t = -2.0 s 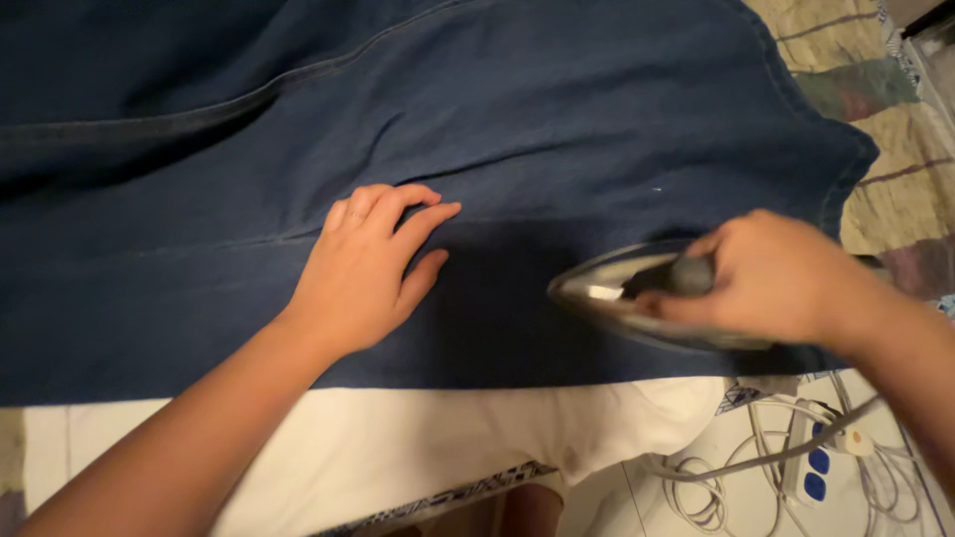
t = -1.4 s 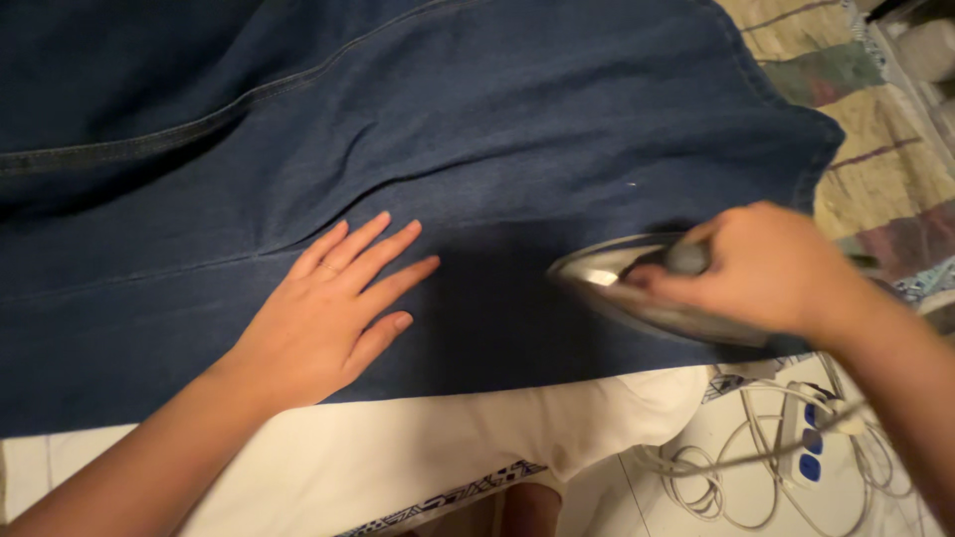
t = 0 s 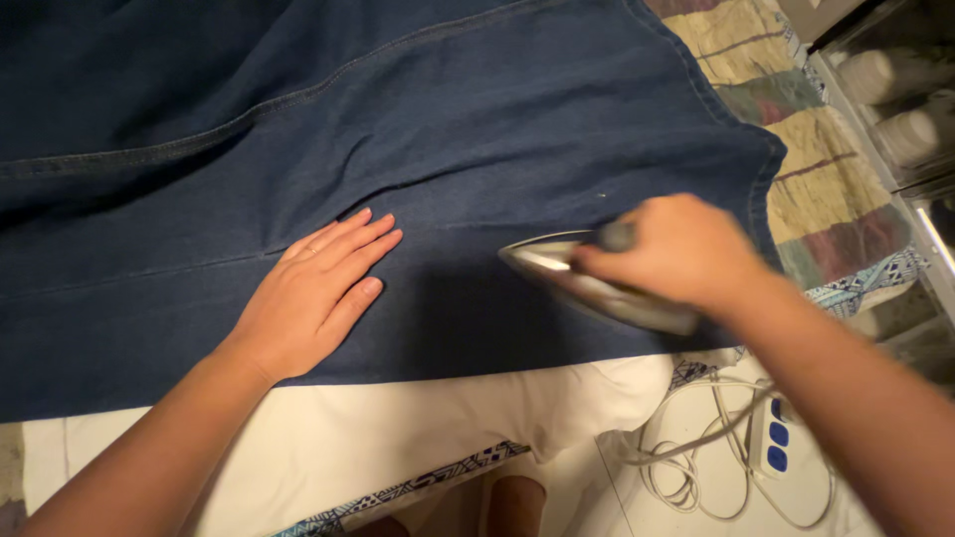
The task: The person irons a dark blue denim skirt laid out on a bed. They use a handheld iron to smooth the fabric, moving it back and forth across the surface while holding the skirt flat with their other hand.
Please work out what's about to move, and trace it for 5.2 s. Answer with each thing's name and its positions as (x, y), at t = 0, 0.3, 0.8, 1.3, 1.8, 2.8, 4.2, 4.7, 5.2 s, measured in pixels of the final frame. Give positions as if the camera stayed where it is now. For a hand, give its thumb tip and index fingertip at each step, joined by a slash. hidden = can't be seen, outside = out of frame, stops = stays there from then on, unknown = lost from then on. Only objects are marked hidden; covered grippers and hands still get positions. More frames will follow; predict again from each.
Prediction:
silver and gray clothes iron: (627, 279) (784, 296) (716, 278) (541, 283) (393, 316) (623, 287) (704, 313) (712, 303) (813, 277)
left hand: (378, 282)/(396, 235) (412, 317)/(453, 267) (502, 300)/(527, 251) (351, 286)/(368, 238) (191, 289)/(162, 218) (448, 340)/(466, 280) (516, 310)/(539, 257) (519, 296)/(528, 231) (494, 244)/(499, 197)
right hand: (576, 260)/(627, 264) (743, 262)/(803, 282) (673, 282)/(729, 281) (487, 313)/(533, 286) (301, 353)/(371, 296) (577, 260)/(634, 258) (677, 320)/(730, 319) (665, 313)/(716, 315) (777, 250)/(844, 274)

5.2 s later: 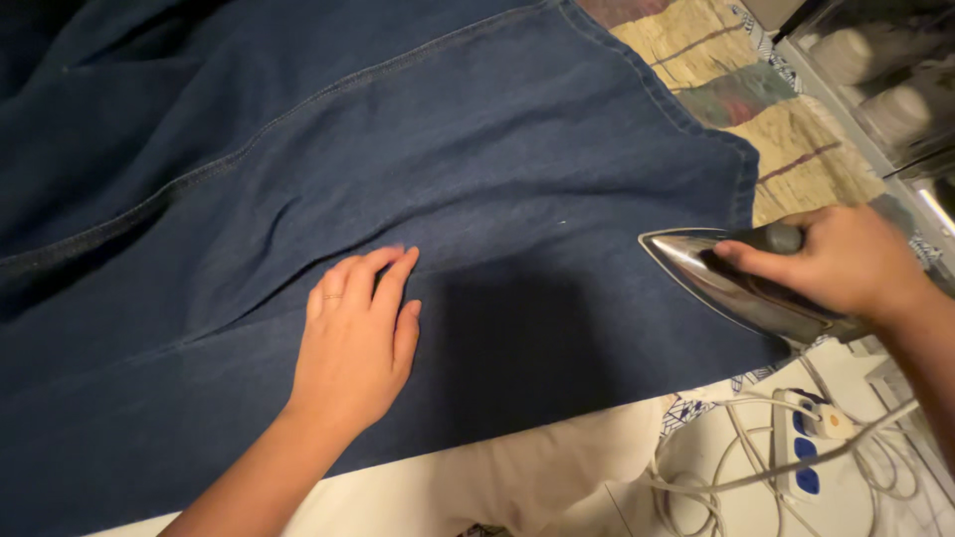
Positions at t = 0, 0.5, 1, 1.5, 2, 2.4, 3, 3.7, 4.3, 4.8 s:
silver and gray clothes iron: (761, 279) (598, 320) (741, 266) (599, 291) (422, 309) (348, 321) (295, 346) (499, 325) (483, 239) (353, 272)
left hand: (414, 307)/(411, 255) (404, 287)/(380, 286) (402, 285)/(376, 285) (345, 302)/(345, 276) (171, 331)/(162, 323) (137, 349)/(136, 334) (31, 380)/(38, 348) (252, 374)/(236, 362) (252, 400)/(256, 378) (179, 377)/(145, 391)
right hand: (719, 257)/(792, 271) (536, 342)/(592, 317) (707, 224)/(764, 256) (548, 272)/(608, 273) (355, 338)/(422, 311) (256, 335)/(339, 296) (191, 365)/(302, 333) (460, 315)/(533, 313) (453, 275)/(500, 222) (297, 318)/(357, 269)

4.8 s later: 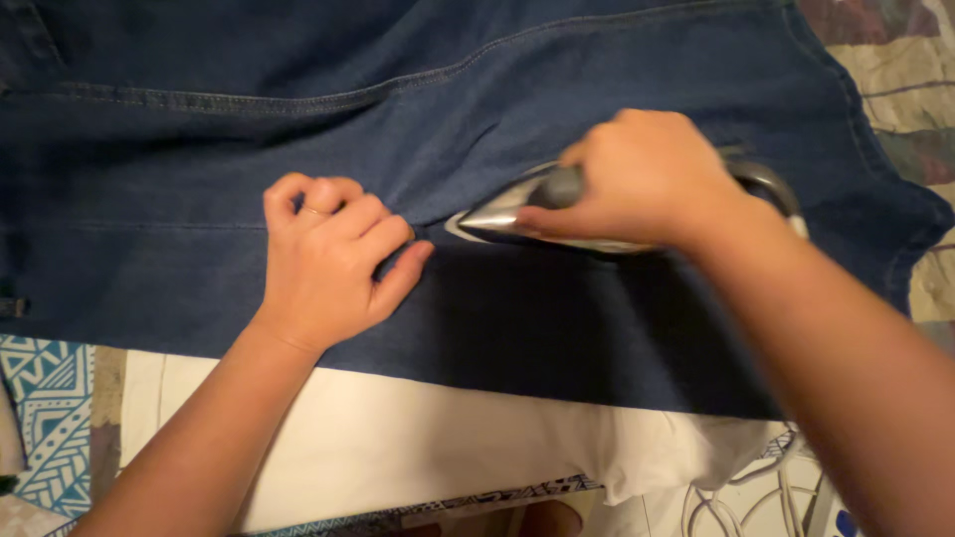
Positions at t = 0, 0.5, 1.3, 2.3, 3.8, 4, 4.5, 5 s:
silver and gray clothes iron: (589, 206) (620, 212) (592, 221) (773, 225) (823, 333) (834, 329) (814, 312) (888, 334)
left hand: (422, 246)/(396, 247) (388, 238)/(378, 237) (394, 238)/(386, 240) (488, 265)/(475, 252) (625, 259)/(610, 234) (630, 251)/(603, 246) (616, 242)/(594, 252) (611, 243)/(591, 251)
right hand: (528, 231)/(584, 206) (561, 222)/(620, 209) (528, 240)/(584, 233) (739, 209)/(806, 223) (793, 302)/(861, 323) (808, 329)/(832, 314) (763, 299)/(837, 312) (845, 292)/(904, 319)

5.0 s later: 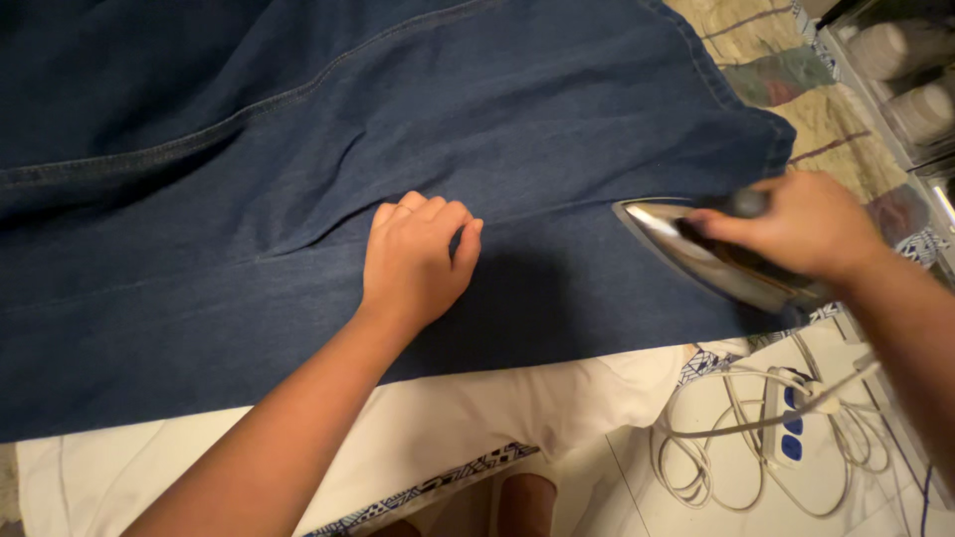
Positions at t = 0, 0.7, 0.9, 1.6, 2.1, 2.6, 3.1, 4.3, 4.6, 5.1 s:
silver and gray clothes iron: (734, 251) (694, 238) (785, 253) (771, 248) (799, 244) (714, 271) (707, 273) (563, 278) (637, 277) (524, 269)
left hand: (476, 224)/(460, 235) (478, 224)/(464, 236) (480, 222)/(463, 235) (478, 222)/(462, 234) (570, 292)/(594, 265) (514, 316)/(541, 267) (494, 306)/(509, 239) (389, 206)/(377, 230) (380, 213)/(354, 245) (370, 201)/(363, 225)
right hand: (692, 222)/(746, 234) (659, 219)/(708, 219) (746, 211)/(816, 240) (740, 200)/(802, 230) (772, 194)/(833, 233) (674, 246)/(732, 258) (651, 263)/(703, 267) (497, 270)/(553, 264) (593, 247)/(639, 262) (467, 265)/(520, 265)

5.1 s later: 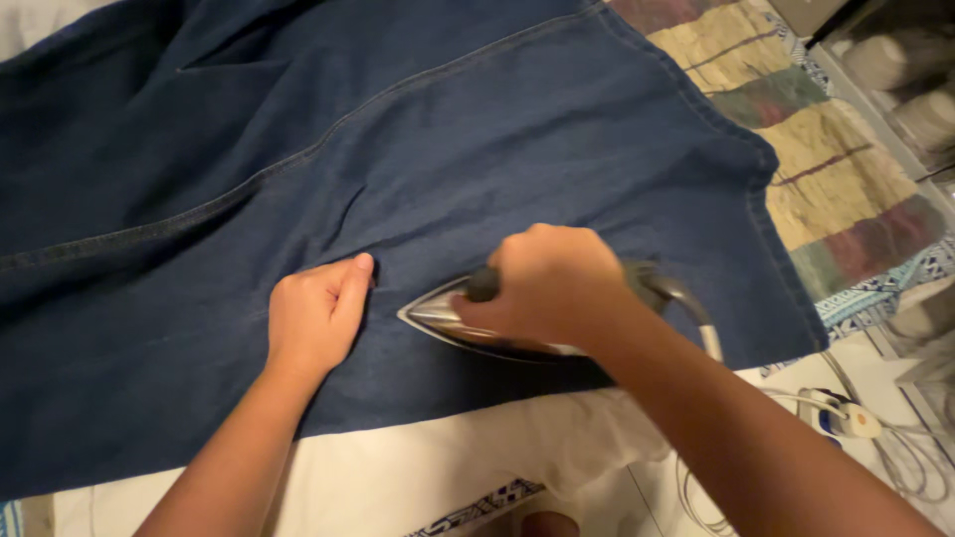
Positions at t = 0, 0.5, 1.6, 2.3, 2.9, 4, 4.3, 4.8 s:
silver and gray clothes iron: (522, 313) (713, 284) (852, 265) (647, 289) (599, 291) (445, 338) (403, 342) (426, 376)
left hand: (370, 258)/(365, 279) (403, 288)/(368, 281) (564, 330)/(580, 275) (476, 251)/(442, 270) (437, 285)/(417, 276) (241, 298)/(214, 279) (190, 287)/(182, 277) (237, 324)/(224, 307)
right hand: (466, 314)/(519, 309) (672, 257)/(718, 256) (833, 202)/(869, 238) (592, 274)/(643, 267) (543, 286)/(591, 281) (382, 386)/(426, 344) (331, 389)/(419, 358) (365, 399)/(429, 371)

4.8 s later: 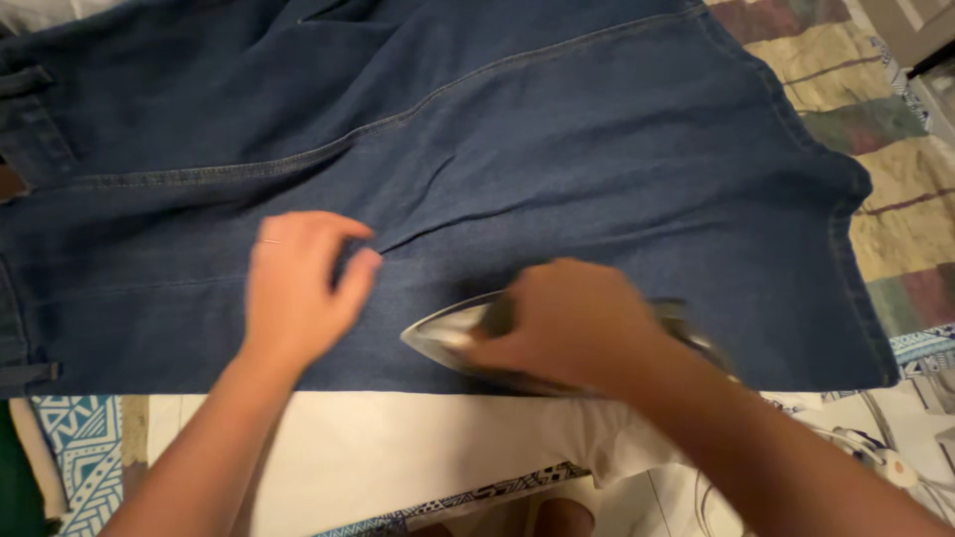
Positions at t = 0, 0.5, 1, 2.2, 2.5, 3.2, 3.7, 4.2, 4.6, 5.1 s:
silver and gray clothes iron: (534, 343) (705, 298) (722, 273) (888, 293) (768, 317) (776, 337) (854, 378) (868, 360) (870, 309) (802, 295)
left hand: (370, 258)/(361, 239) (563, 327)/(572, 264) (565, 322)/(571, 254) (628, 269)/(618, 247) (632, 268)/(636, 233) (620, 256)/(611, 256) (639, 297)/(668, 265) (655, 356)/(695, 312) (647, 357)/(684, 312) (602, 266)/(590, 252)
right hand: (476, 351)/(533, 340) (670, 243)/(729, 260) (683, 228)/(747, 242) (841, 268)/(883, 282) (713, 342)/(771, 333) (721, 360)/(761, 354) (790, 349)/(836, 372) (829, 362)/(891, 376) (830, 299)/(880, 311) (743, 304)/(785, 293)

